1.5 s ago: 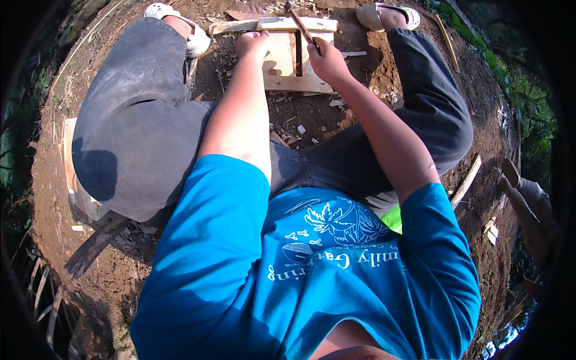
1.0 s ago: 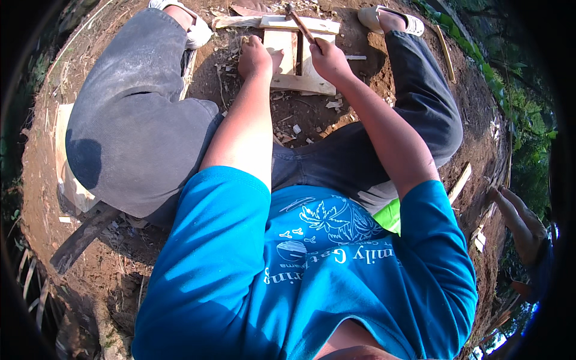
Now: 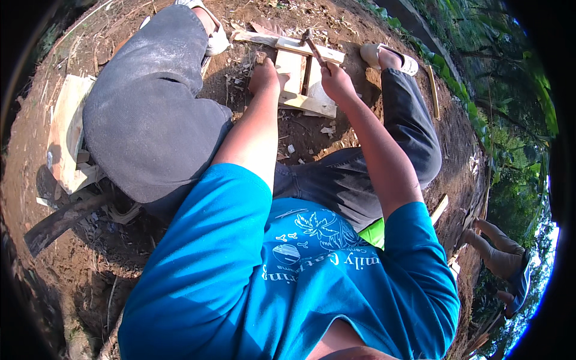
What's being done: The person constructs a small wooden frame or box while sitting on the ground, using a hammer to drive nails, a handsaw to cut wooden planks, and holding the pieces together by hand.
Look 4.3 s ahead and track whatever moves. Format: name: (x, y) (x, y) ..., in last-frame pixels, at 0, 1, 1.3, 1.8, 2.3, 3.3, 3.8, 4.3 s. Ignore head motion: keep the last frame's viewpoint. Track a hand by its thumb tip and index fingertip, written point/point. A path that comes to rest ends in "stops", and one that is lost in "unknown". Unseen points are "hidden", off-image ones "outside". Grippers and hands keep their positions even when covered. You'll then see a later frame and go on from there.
wooden plank frame: (304, 76) (301, 75) (306, 74) (296, 74) (299, 70) (261, 28) (260, 25) (327, 53)
hammer with wooden handle: (318, 56) (336, 31) (322, 45) (333, 36) (379, 78) (339, 73) (333, 71) (383, 77)
left hand: (287, 76)/(267, 68) (284, 77)/(267, 70) (289, 76)/(270, 68) (282, 77)/(263, 69) (283, 75)/(257, 70) (260, 23)/(250, 20) (255, 25)/(255, 27) (323, 78)/(321, 85)
right hand: (321, 66)/(322, 63) (332, 40)/(331, 40) (325, 53)/(328, 55) (322, 47)/(323, 47) (372, 79)/(367, 72) (335, 88)/(329, 89) (327, 80)/(322, 93) (367, 65)/(369, 73)

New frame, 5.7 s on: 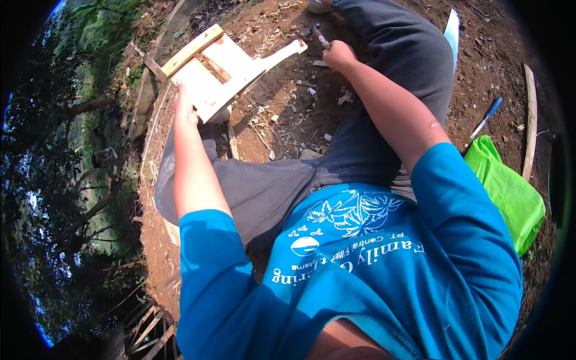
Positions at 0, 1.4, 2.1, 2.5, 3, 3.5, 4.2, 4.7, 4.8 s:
wooden plank frame: (216, 70) (230, 73) (261, 99) (251, 99) (262, 89) (254, 80) (242, 85) stops
handsaw with red handle: (452, 38) (452, 38) (452, 38) (441, 60) (478, 7) (251, 40) (240, 54) stops
left hand: (178, 81)/(190, 82) (204, 60)/(197, 68) (231, 101)/(243, 107) (226, 103)/(237, 107) (229, 96)/(235, 107) (223, 91)/(222, 103) (243, 66)/(227, 63) stops
right hand: (322, 52)/(326, 53) (325, 53)/(331, 59) (438, 18)/(426, 8) (429, 99)/(432, 91) (488, 44)/(487, 37) (269, 46)/(274, 55) (254, 63)/(266, 74) stops

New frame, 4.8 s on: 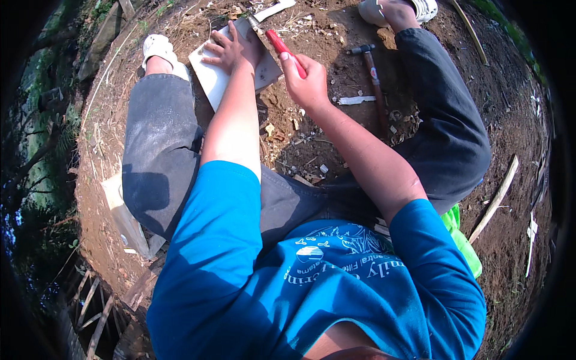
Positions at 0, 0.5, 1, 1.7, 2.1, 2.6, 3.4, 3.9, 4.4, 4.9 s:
handsaw with red handle: (266, 35) (259, 26) (288, 51) (288, 61) (280, 50) (265, 27) (292, 59) (271, 30) (278, 42) (270, 34)
left hand: (247, 38)/(228, 23) (250, 35)/(230, 20) (246, 30)/(237, 16) (242, 35)/(235, 21) (249, 30)/(235, 20) (250, 26)/(235, 22) (244, 34)/(235, 23) (248, 31)/(231, 22) (246, 32)/(229, 24) (248, 29)/(235, 23)
right hand: (283, 56)/(292, 75) (272, 45)/(282, 66) (306, 83)/(314, 104) (314, 96)/(319, 117) (300, 78)/(309, 101) (263, 33)/(271, 46) (308, 93)/(314, 111) (286, 50)/(295, 69) (288, 68)/(295, 85) (276, 48)/(287, 66)

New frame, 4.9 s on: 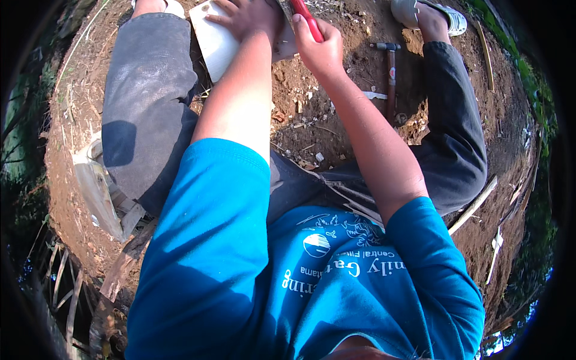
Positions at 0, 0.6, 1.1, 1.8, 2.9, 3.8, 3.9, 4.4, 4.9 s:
wooden plank frame: (242, 34) (242, 38) (244, 37) (245, 34) (249, 27) (253, 59) stops
handsaw with red handle: (295, 5) (309, 26) (314, 29) (310, 5) (409, 56) (351, 63) stops
left hand: outside outside (259, 0)/outside outside outside (268, 48)/(273, 17) (270, 44)/(276, 17) (269, 49)/(281, 20) (277, 53)/(286, 15)
right hand: (301, 23)/(308, 46) (317, 55)/(316, 71) (323, 62)/(319, 69) (319, 34)/(323, 53) (389, 99)/(386, 109) (347, 15)/(357, 4) (349, 14)/(359, 4) (354, 17)/(362, 10) (350, 24)/(356, 15)

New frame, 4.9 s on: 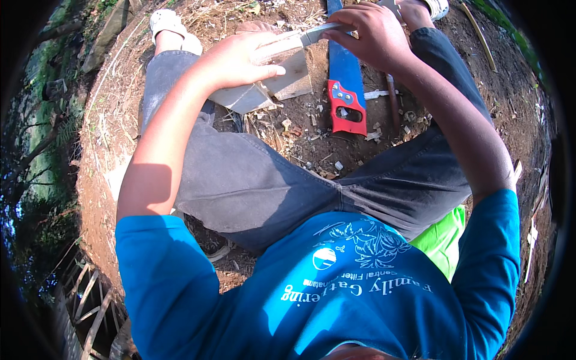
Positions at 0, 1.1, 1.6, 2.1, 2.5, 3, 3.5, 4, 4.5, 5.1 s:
wooden plank frame: (264, 77) (258, 58) (257, 67) (257, 59) (255, 59) (254, 59) (255, 63) stops
handsaw with red handle: (345, 69) (345, 69) (346, 67) (371, 41) (285, 24) (290, 29) (303, 44) (307, 46) (294, 35) (281, 25)
left hand: (279, 70)/(282, 38) (271, 26)/(271, 11) (255, 28)/(238, 19) (258, 24)/(241, 12) (244, 32)/(227, 24) (244, 29)/(243, 16) (252, 16)/(245, 19) (252, 15)/(247, 17) (256, 17)/(250, 14) (253, 14)/(251, 14)
right hand: (332, 34)/(335, 24) (332, 32)/(339, 22) (344, 135)/(345, 113) (392, 78)/(376, 82) (304, 51)/(308, 58) (311, 61)/(318, 71) (324, 76)/(335, 91) (331, 83)/(338, 96) (313, 71)/(323, 83) (298, 55)/(309, 66)

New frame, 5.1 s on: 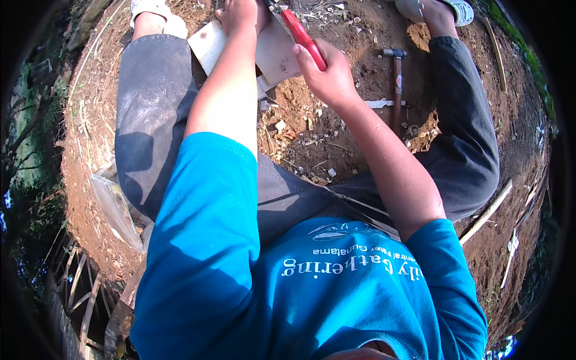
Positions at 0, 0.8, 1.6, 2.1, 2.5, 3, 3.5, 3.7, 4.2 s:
wooden plank frame: (247, 49) (247, 45) (250, 42) (245, 48) (240, 47) (237, 59) (257, 100) (257, 104) (261, 112)
handsaw with red handle: (284, 14) (287, 14) (288, 6) (403, 60) (520, 160) (471, 186) (466, 195) stops
left hand: outside outside outside (282, 10)/outside (263, 4)/outside (259, 5)/outside (272, 43)/(286, 34) (267, 54)/(280, 48) (275, 67)/(251, 74)
right hand: (299, 51)/(311, 64) (303, 56)/(314, 68) (300, 38)/(309, 51) (410, 118)/(402, 127) (514, 226)/(501, 217) (438, 183)/(442, 188) (394, 110)/(381, 80) (283, 57)/(291, 46) (301, 64)/(292, 71)

